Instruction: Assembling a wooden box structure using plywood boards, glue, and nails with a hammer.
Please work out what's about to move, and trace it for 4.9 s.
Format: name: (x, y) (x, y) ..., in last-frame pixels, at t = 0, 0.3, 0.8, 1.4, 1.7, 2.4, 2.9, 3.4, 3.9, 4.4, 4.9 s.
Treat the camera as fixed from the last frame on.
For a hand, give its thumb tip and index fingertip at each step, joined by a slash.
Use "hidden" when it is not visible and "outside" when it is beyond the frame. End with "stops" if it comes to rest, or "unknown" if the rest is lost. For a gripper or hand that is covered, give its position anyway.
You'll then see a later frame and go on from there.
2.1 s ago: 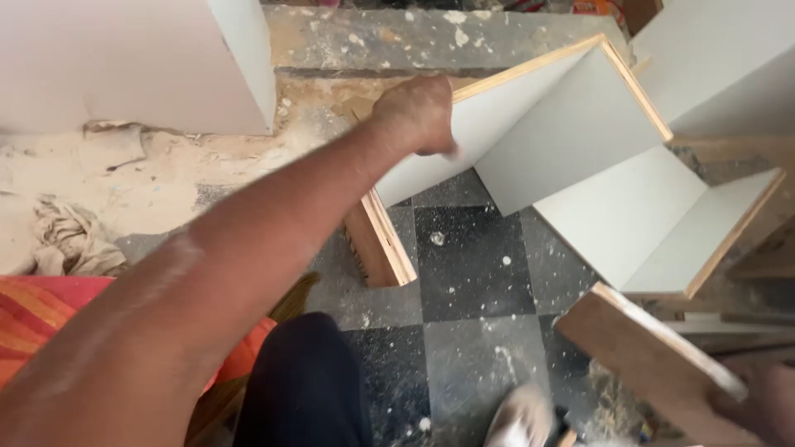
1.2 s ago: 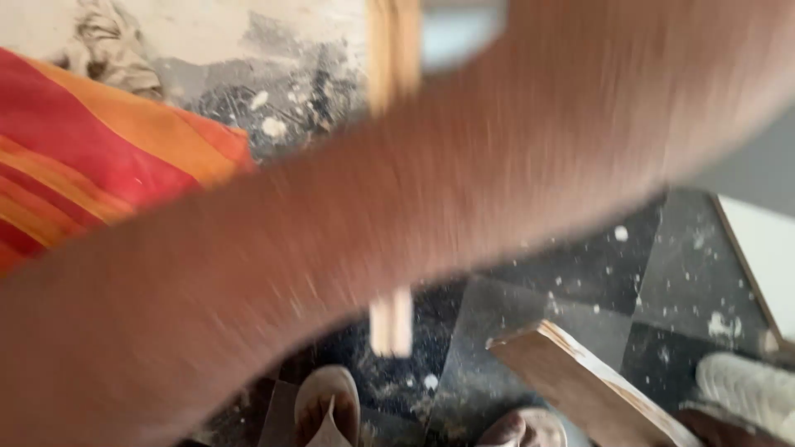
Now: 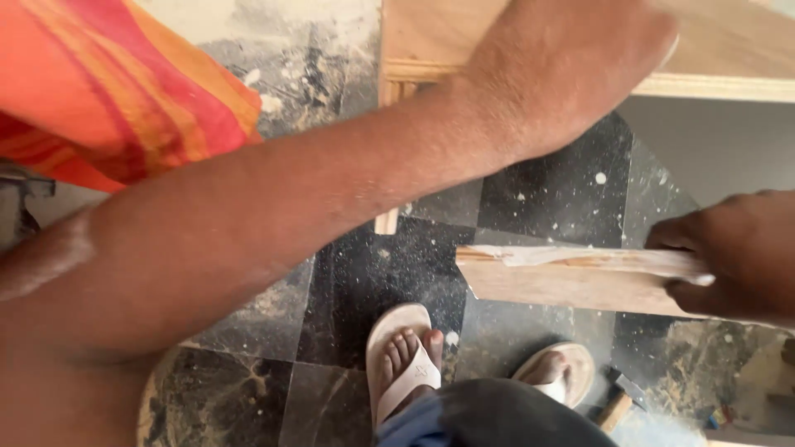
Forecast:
three-sided plywood box: (660, 11) (657, 15) (607, 61) (535, 4) (559, 25) stops
plywood board with glued edges: (615, 283) (637, 226) (697, 303) (753, 251) (715, 251) (712, 244) (610, 184) (536, 177) (539, 206) (545, 209) (522, 206)
right hand: (680, 291)/(660, 266) (671, 240)/(659, 199) (731, 316)/(755, 253) outside (780, 279)/outside (766, 270)/(791, 209) (656, 221)/(666, 186) (565, 204)/(586, 166) (580, 221)/(589, 185) (548, 213)/(552, 189) (532, 209)/(542, 192)

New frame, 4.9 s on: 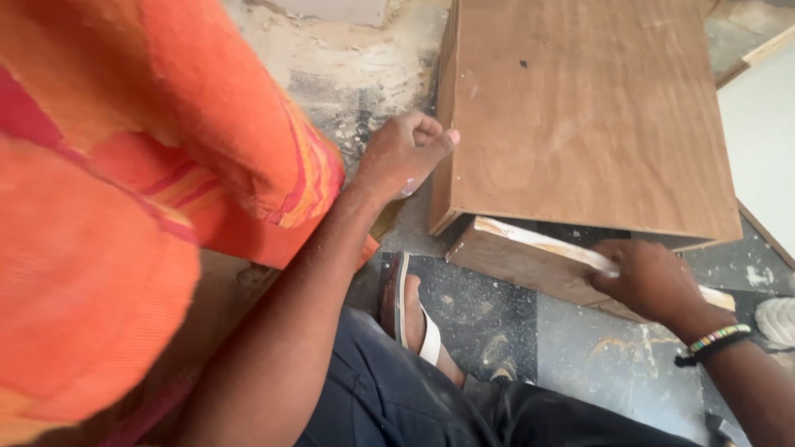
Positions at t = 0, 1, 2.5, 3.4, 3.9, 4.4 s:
plywood board with glued edges: (578, 273) (598, 271) (569, 254) (555, 245) (552, 246) (551, 239)
left hand: (459, 135)/(438, 132) (565, 269)/(565, 242) (451, 253)/(437, 234) (446, 261)/(432, 240) (444, 257)/(431, 240) (445, 250)/(429, 236)
right hand: (591, 277)/(595, 260) (645, 290)/(667, 245) (676, 264)/(676, 252) (648, 276)/(667, 258) (639, 285)/(640, 279) (637, 275)/(643, 270)

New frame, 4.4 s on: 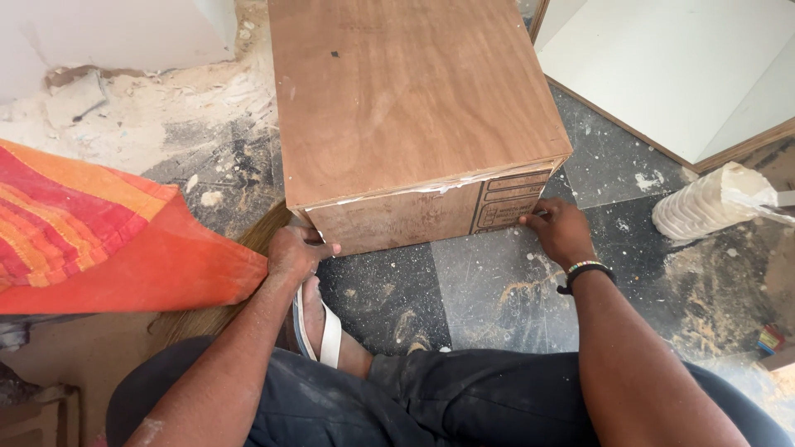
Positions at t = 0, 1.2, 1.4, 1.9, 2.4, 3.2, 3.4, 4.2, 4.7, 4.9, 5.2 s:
left hand: (337, 252)/(323, 243) (340, 253)/(310, 236) (340, 250)/(309, 233) (340, 246)/(310, 237) (332, 248)/(294, 218) (318, 225)/(298, 178) (317, 224)/(296, 181) (315, 226)/(296, 188) (310, 226)/(296, 191) (307, 224)/(298, 195) (311, 217)/(301, 188)
right hand: (522, 220)/(530, 213) (519, 210)/(529, 223) (520, 209)/(529, 220) (521, 210)/(530, 222) (545, 210)/(556, 208) (548, 182)/(549, 139) (550, 180)/(550, 140) (549, 172)/(548, 144) (552, 166)/(547, 142) (545, 172)/(545, 148) (551, 180)/(555, 147)

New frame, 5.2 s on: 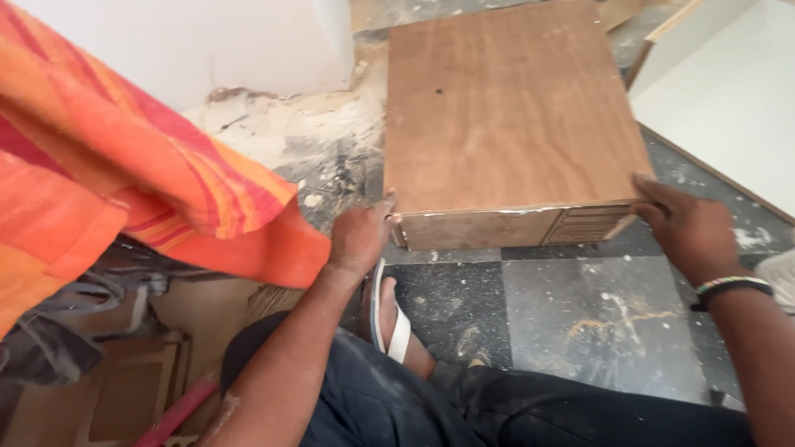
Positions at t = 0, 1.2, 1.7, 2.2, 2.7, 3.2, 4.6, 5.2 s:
left hand: (397, 218)/(392, 193) (403, 225)/(393, 192) (401, 224)/(391, 198) (392, 222)/(389, 196) (411, 223)/(387, 193) (420, 221)/(386, 195) unknown
right hand: (630, 207)/(637, 177) (631, 210)/(632, 177) (641, 200)/(635, 176) (639, 200)/(632, 176) (621, 212)/(634, 175) (614, 216)/(634, 175) outside unknown

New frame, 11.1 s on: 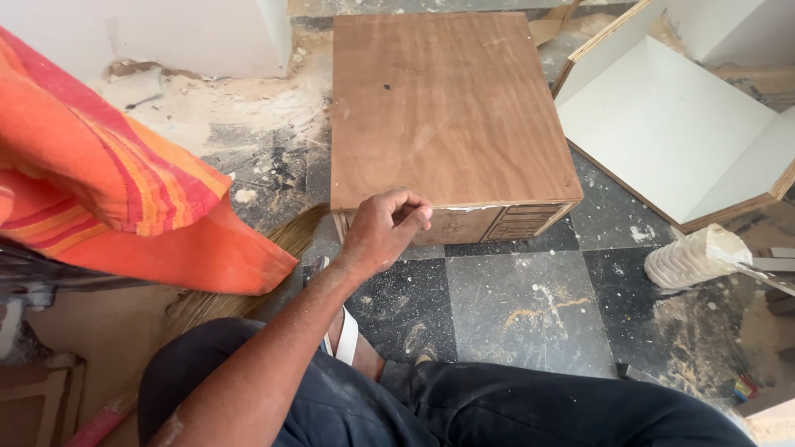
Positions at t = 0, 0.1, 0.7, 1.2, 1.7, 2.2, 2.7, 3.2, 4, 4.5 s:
wooden-handled hammer: (634, 372) (634, 372) (634, 372) (634, 372) (634, 372) (696, 323) (764, 270) (642, 285) (623, 221) (677, 197)
small bunch of nails: hidden (748, 291) (470, 148) (459, 142) stops
single steel nail: hidden hidden hidden (472, 229) (498, 203) (521, 180) (542, 158) (542, 169) stops
left hand: (428, 211)/(427, 210) (425, 212)/(423, 212) (437, 215)/(437, 210) (474, 238)/(468, 234) (392, 225)/(401, 227) (476, 246)/(486, 241) (546, 168)/(542, 168) (543, 172)/(542, 168) (546, 176)/(542, 173) (543, 179)/(538, 174)

